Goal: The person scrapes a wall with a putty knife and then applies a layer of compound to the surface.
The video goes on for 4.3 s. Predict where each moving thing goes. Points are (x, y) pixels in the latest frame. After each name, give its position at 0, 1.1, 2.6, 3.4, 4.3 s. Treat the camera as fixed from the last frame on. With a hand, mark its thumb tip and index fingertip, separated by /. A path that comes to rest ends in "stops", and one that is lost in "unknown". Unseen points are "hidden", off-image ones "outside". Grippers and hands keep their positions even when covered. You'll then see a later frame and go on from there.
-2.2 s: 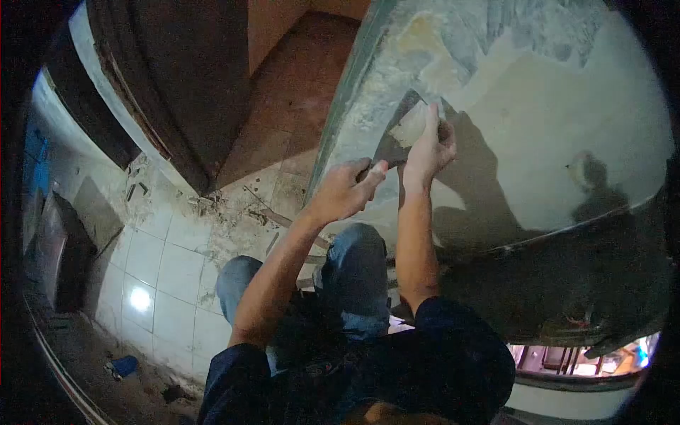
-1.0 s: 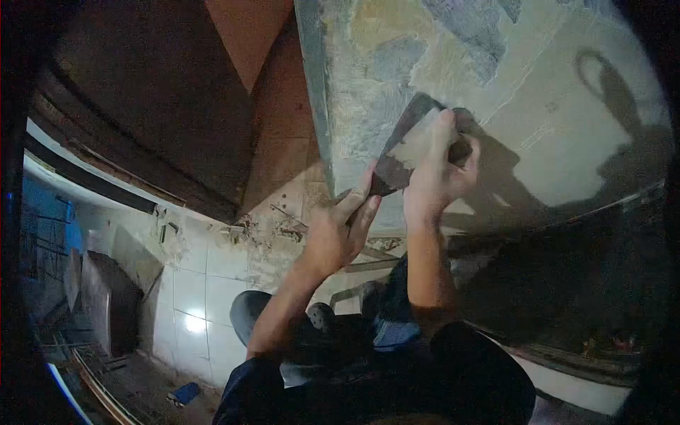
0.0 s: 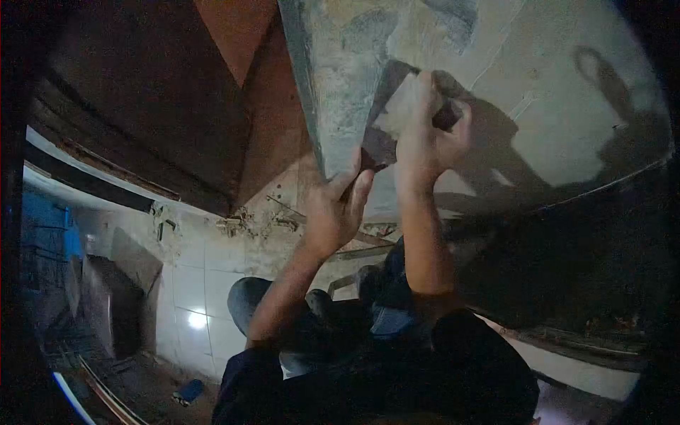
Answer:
wide putty knife with yellow handle: (385, 138) (368, 136) (409, 140) (415, 137) (414, 144)
left hand: (368, 181)/(361, 157) (337, 180)/(330, 145) (378, 184)/(379, 159) (384, 187)/(386, 162) (381, 192)/(383, 170)
right hand: (425, 89)/(439, 96) (416, 85)/(407, 102) (463, 87)/(461, 99) (467, 86)/(467, 99) (464, 97)/(461, 106)

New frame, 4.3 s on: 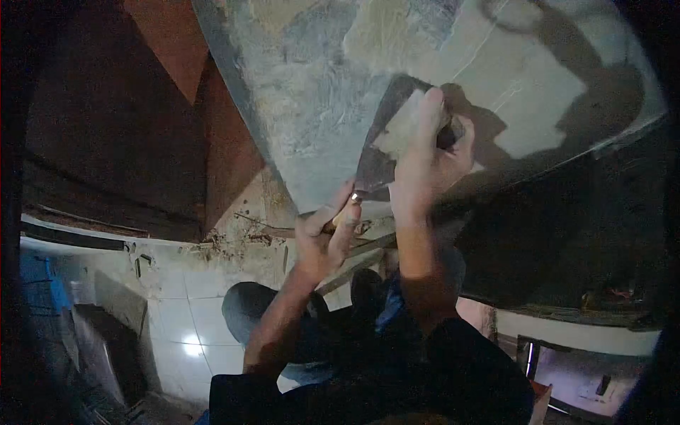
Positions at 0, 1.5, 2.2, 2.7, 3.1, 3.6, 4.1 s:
right hand: (439, 99)/(434, 108) (440, 96)/(434, 106) (437, 112)/(430, 117) (438, 113)/(429, 118) (441, 112)/(434, 119) (437, 112)/(433, 116) (436, 114)/(433, 126)

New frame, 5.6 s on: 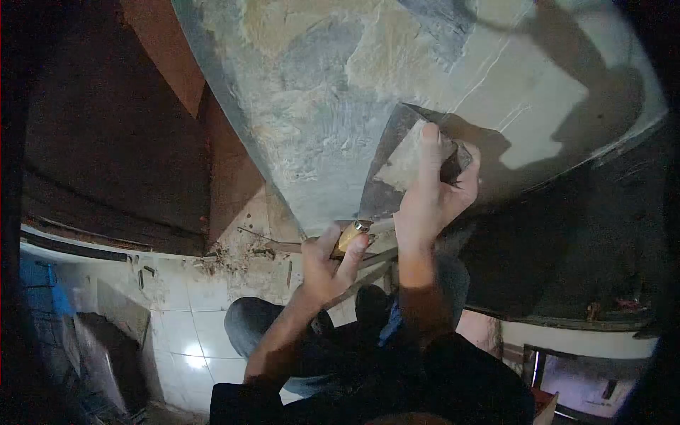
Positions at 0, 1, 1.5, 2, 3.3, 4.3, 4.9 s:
left hand: (355, 240)/(359, 231) (362, 243)/(358, 236) (372, 243)/(363, 240) (376, 245)/(366, 246) (370, 241)/(363, 245) (367, 243)/(358, 241) (363, 240)/(357, 239)
right hand: (435, 133)/(439, 142) (437, 123)/(444, 130) (447, 119)/(451, 128) (439, 131)/(444, 127) (441, 125)/(446, 121) (437, 124)/(439, 126) (440, 130)/(442, 126)

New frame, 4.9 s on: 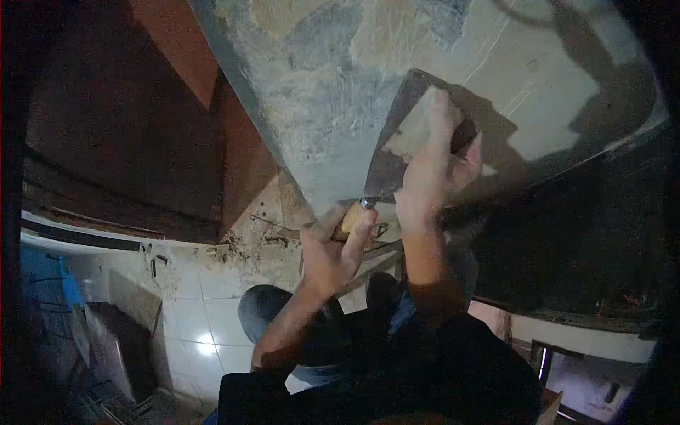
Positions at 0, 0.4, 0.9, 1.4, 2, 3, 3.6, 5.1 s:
wide putty knife with yellow handle: (392, 159) (392, 171) (391, 172) (388, 169) (385, 166) (399, 171) (391, 173) (384, 166)
left hand: (370, 215)/(365, 216) (372, 217)/(365, 213) (370, 222)/(365, 216) (367, 219)/(358, 216) (362, 221)/(356, 218) (373, 224)/(369, 217) (375, 222)/(370, 223) (211, 120)/(205, 99)
right hand: (442, 105)/(445, 103) (435, 108)/(446, 107) (436, 111)/(442, 107) (434, 111)/(437, 110) (435, 108)/(439, 107) (450, 109)/(452, 108) (432, 106)/(441, 105) (421, 103)/(429, 103)

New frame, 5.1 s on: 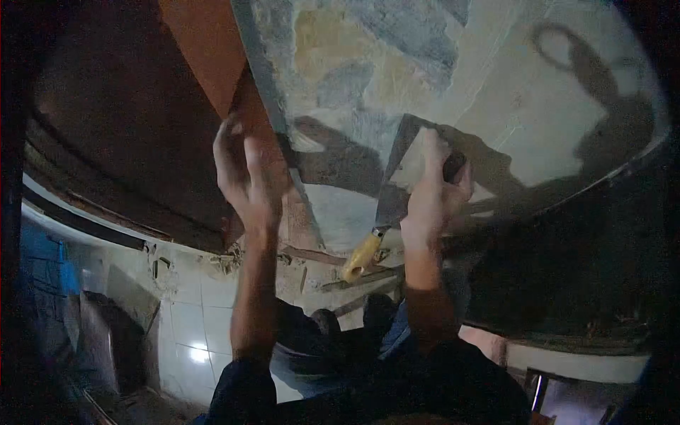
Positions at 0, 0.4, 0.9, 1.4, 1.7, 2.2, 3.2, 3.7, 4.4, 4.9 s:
wide putty knife with yellow handle: (397, 193) (398, 200) (403, 204) (418, 213) (399, 217) (427, 198) (401, 202) (409, 211) (409, 199) (432, 206)
left hand: (252, 138)/(243, 117) (261, 107)/(281, 96) (260, 113)/(285, 108) (266, 113)/(283, 107) (264, 113)/(285, 108) (256, 119)/(280, 111) (280, 138)/(286, 116) (281, 136)/(288, 118) (281, 140)/(286, 115) (300, 134)/(318, 124)
right hand: (433, 140)/(440, 139) (432, 149)/(437, 147) (462, 167)/(453, 162) (474, 163)/(459, 152) (434, 151)/(419, 142) (468, 153)/(460, 140) (430, 174)/(437, 164) (422, 177)/(438, 169) (423, 161)/(437, 161) (461, 174)/(469, 168)

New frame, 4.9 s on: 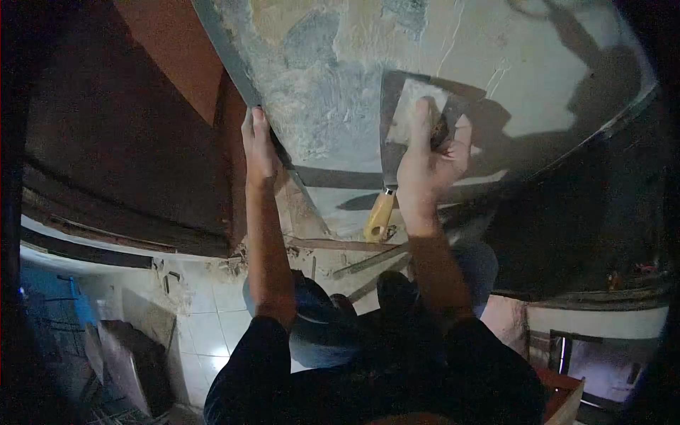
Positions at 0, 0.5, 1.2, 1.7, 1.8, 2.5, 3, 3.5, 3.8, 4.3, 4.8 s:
wide putty knife with yellow handle: (402, 149) (376, 146) (365, 140) (368, 127) (383, 145) (387, 144) (379, 140) (367, 136) (362, 140) (374, 161) (382, 162)
left hand: (255, 106)/(276, 95) (225, 105)/(250, 92) (227, 109)/(250, 96) (232, 107)/(251, 99) (226, 106)/(246, 92) (227, 105)/(247, 100) (226, 106)/(242, 96) (230, 107)/(251, 97) (228, 105)/(247, 95) stops
right hand: (426, 106)/(436, 101) (400, 97)/(412, 92) (387, 95)/(403, 89) (381, 76)/(406, 70) (397, 84)/(419, 81) (401, 94)/(428, 90) (390, 87)/(421, 85) (378, 80)/(409, 76) (381, 79)/(400, 78) (397, 107)/(408, 105) (408, 113)/(416, 112)

